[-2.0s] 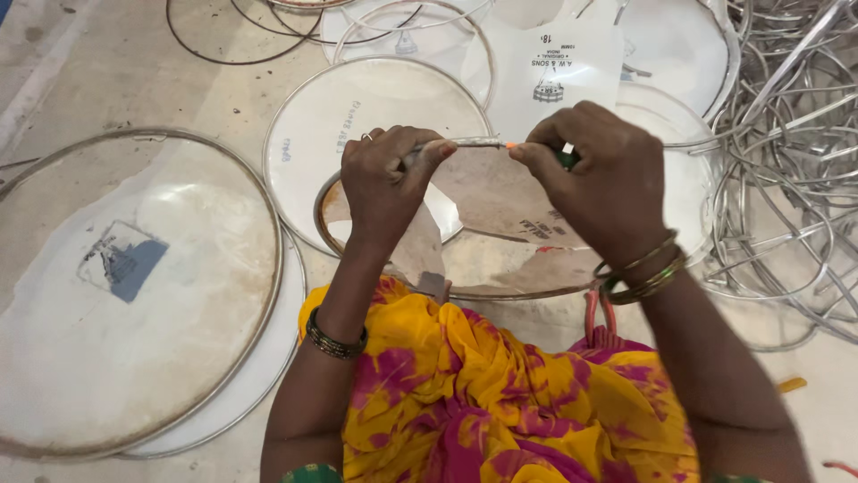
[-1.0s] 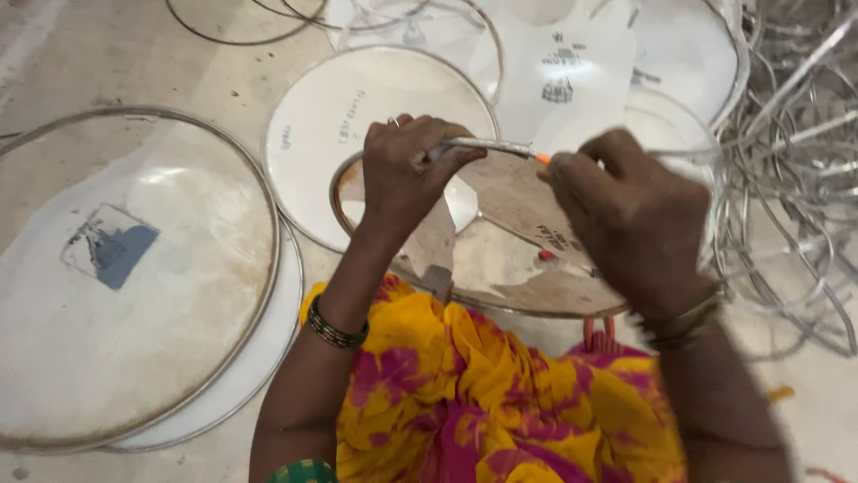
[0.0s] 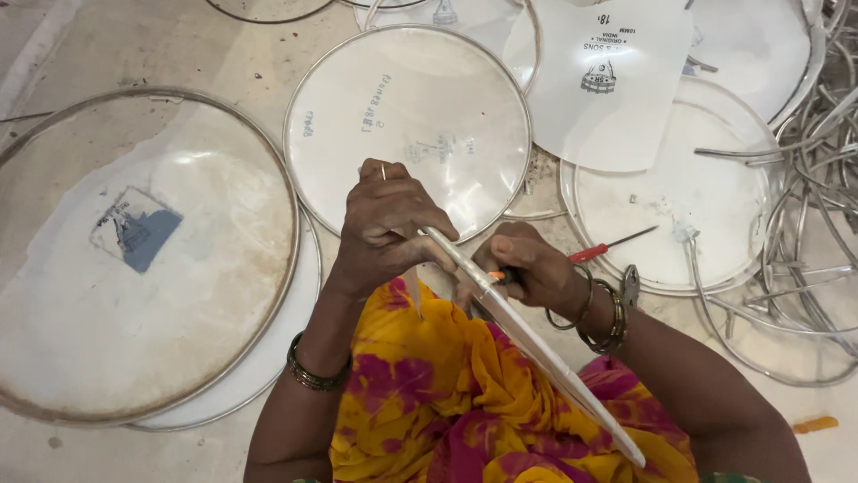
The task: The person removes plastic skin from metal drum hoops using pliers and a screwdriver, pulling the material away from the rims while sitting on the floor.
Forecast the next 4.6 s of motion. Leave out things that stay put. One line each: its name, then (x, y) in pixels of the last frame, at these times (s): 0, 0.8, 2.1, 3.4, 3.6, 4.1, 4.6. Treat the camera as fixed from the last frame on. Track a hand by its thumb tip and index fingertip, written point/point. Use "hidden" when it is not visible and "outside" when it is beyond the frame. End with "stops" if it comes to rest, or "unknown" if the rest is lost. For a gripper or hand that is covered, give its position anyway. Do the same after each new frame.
torn drum head with metal hoop: (499, 311) (501, 225) (564, 147) (502, 148) (496, 142) (495, 126) (508, 122)
green and orange screwdriver: (504, 276) (529, 157) (586, 215) (567, 260) (561, 264) (571, 248) (587, 232)
left hand: (459, 255)/(449, 237) (469, 146)/(441, 143) (508, 252)/(517, 240) (603, 46)/(602, 61) (606, 44)/(604, 51) (605, 38)/(593, 4) (611, 42)/outside
right hand: (504, 238)/(502, 284) (534, 173)/(538, 155) (621, 156)/(623, 142) (634, 208)/(614, 206) (628, 212)/(609, 213) (646, 173)/(629, 177) (649, 141)/(632, 158)

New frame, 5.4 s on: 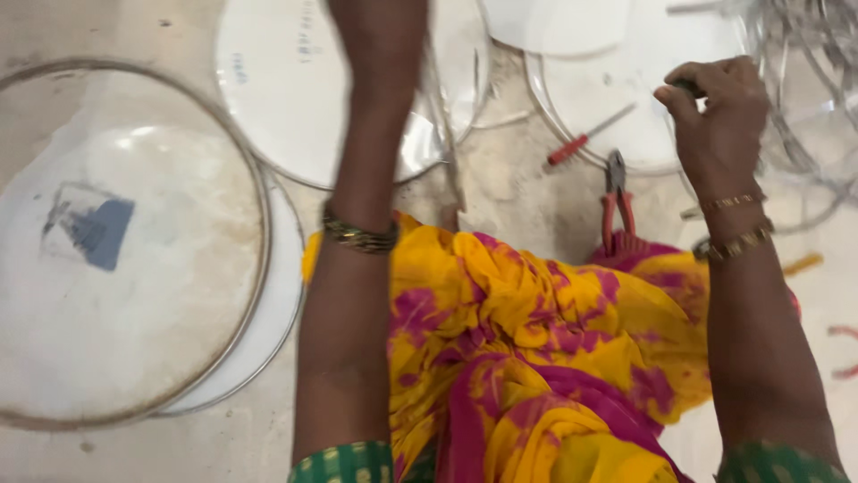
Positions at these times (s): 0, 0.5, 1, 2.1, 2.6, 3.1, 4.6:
torn drum head with metal hoop: (436, 81) (390, 98) hidden hidden hidden (420, 60) (422, 50)
green and orange screwdriver: (684, 89) (590, 160) stops
large red-handled pliers: (617, 201) (617, 201) (573, 182) (458, 135) (423, 100) (437, 141) (526, 182)
left hand: (397, 0)/(399, 4) (326, 28)/(330, 31) unknown
right hand: (663, 99)/(672, 89) (580, 194)/(595, 195) (559, 196)/(565, 202) (491, 221)/(486, 239) (483, 193)/(480, 214) (449, 220)/(408, 196) (462, 236)/(425, 209)

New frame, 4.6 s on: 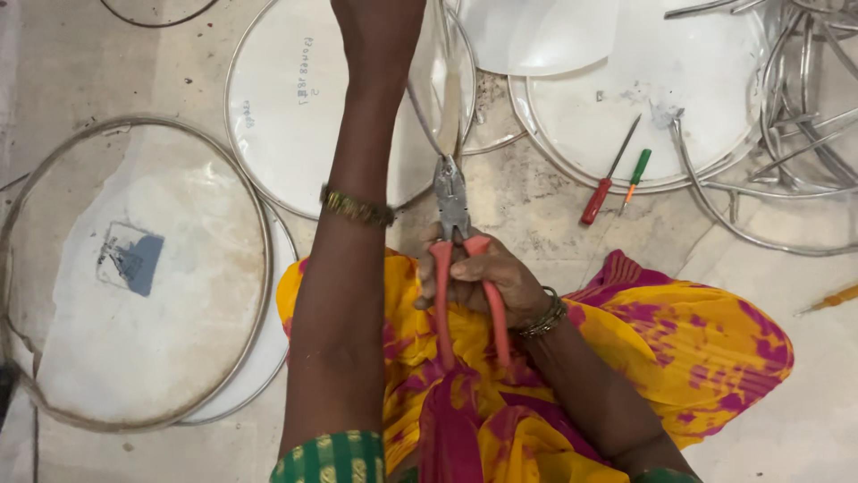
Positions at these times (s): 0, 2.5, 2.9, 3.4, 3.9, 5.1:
torn drum head with metal hoop: (440, 67) (444, 21) (416, 47) (431, 53) (422, 39) hidden
large red-handled pliers: (460, 248) (460, 224) (430, 222) (444, 209) (451, 243) (448, 226)
left hand: outside/(395, 9) outside outside outside outside unknown
right hand: (459, 269)/(428, 238) (448, 241)/(414, 219) (421, 246)/(406, 219) (431, 197)/(420, 210) (428, 257)/(406, 249) (434, 254)/(417, 256)

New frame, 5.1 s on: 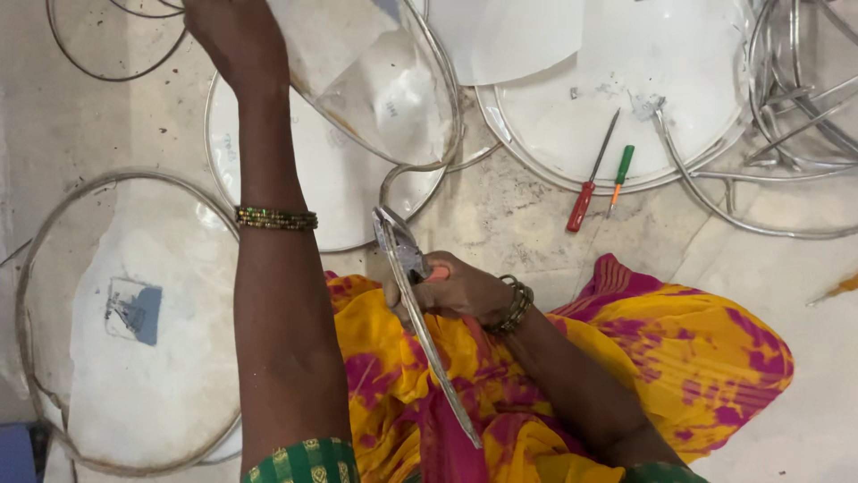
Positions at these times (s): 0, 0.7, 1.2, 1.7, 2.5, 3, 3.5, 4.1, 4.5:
torn drum head with metal hoop: hidden (344, 83) (365, 69) (383, 57) hidden hidden (266, 150) (225, 252) (262, 260)
large red-handled pliers: (418, 268) (409, 246) (435, 248) (447, 248) (570, 139) (562, 49) (487, 46) (476, 121) (490, 166)
right hand: (406, 301)/(390, 302) (392, 244)/(382, 259) (422, 235)/(407, 247) (446, 233)/(400, 231) (535, 146)/(536, 137) (518, 68)/(557, 12) (519, 80)/(498, 45) (516, 156)/(492, 125) (539, 189)/(522, 159)

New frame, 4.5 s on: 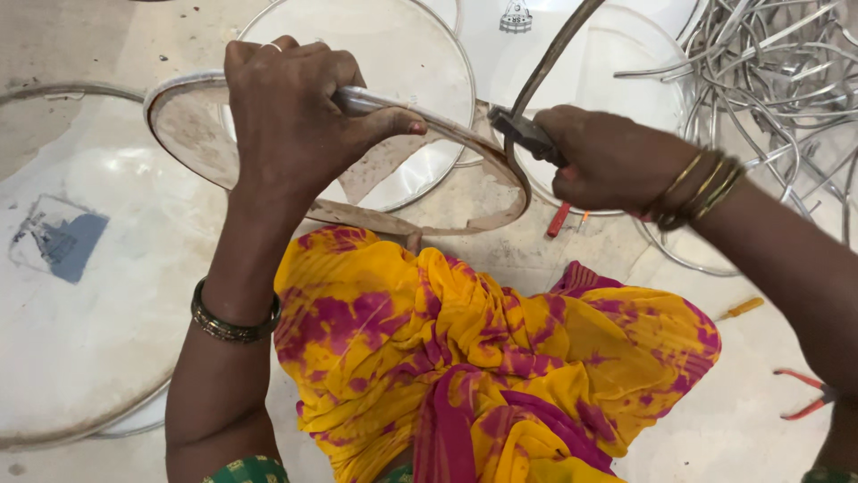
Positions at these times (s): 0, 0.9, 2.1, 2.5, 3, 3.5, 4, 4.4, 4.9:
torn drum head with metal hoop: (342, 150) (382, 169) (388, 200) (374, 197) (403, 153) (368, 190) (323, 223) (323, 223) (291, 206)
large red-handled pliers: (536, 140) (568, 168) (679, 331) (710, 322) (635, 233) (572, 182) (540, 178) (519, 167) (453, 160)
left hand: (413, 139)/(336, 119) (459, 156)/(385, 130) (538, 295)/(518, 294) (497, 284)/(492, 284) (524, 190)/(474, 182) (456, 180)/(394, 178) (425, 187)/(367, 195) (424, 153)/(375, 177) (354, 122)/(314, 161)
right hand: (570, 162)/(561, 140) (603, 184)/(586, 158) (642, 340)/(646, 319) (644, 329)/(641, 313) (632, 246)/(612, 225) (549, 213)/(557, 158) (503, 214)/(541, 174) (466, 173)/(509, 169) (441, 146)/(438, 165)

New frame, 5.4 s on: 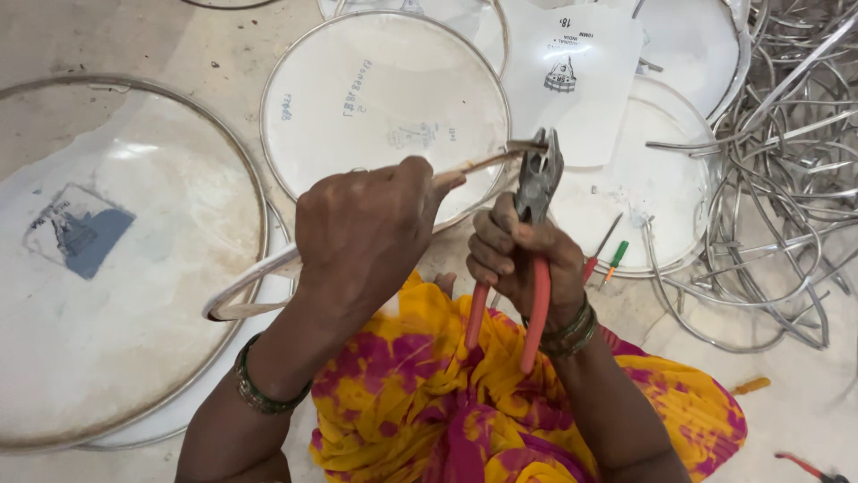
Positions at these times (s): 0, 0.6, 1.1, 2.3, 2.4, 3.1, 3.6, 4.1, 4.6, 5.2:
torn drum head with metal hoop: (375, 228) (381, 210) (396, 206) (441, 210) (450, 208) (504, 158) (515, 126) (495, 149) (503, 196) (509, 203)
green and orange screwdriver: (614, 264) (614, 264) (614, 264) (614, 264) (614, 264) (614, 264) (604, 246) (626, 228) (718, 232) (709, 230)
large red-handled pliers: (527, 235) (540, 227) (552, 255) (650, 223) (657, 218) (548, 294) (543, 305) stops
left hand: (456, 182)/(406, 206) (450, 190)/(397, 201) (471, 193)/(410, 200) (530, 172)/(464, 173) (534, 177)/(468, 175) (475, 63)/(460, 91) (474, 31)/(492, 55) (512, 110)/(506, 72) (599, 168)/(556, 103) (523, 118)/(510, 31)
right hand: (526, 227)/(522, 234) (521, 272)/(519, 256) (533, 305)/(529, 277) (605, 237)/(583, 207) (609, 239)/(586, 204) (527, 300)/(528, 288) (596, 261)/(586, 243) (613, 232)/(618, 230) (666, 209)/(671, 203) (679, 220)/(682, 215)

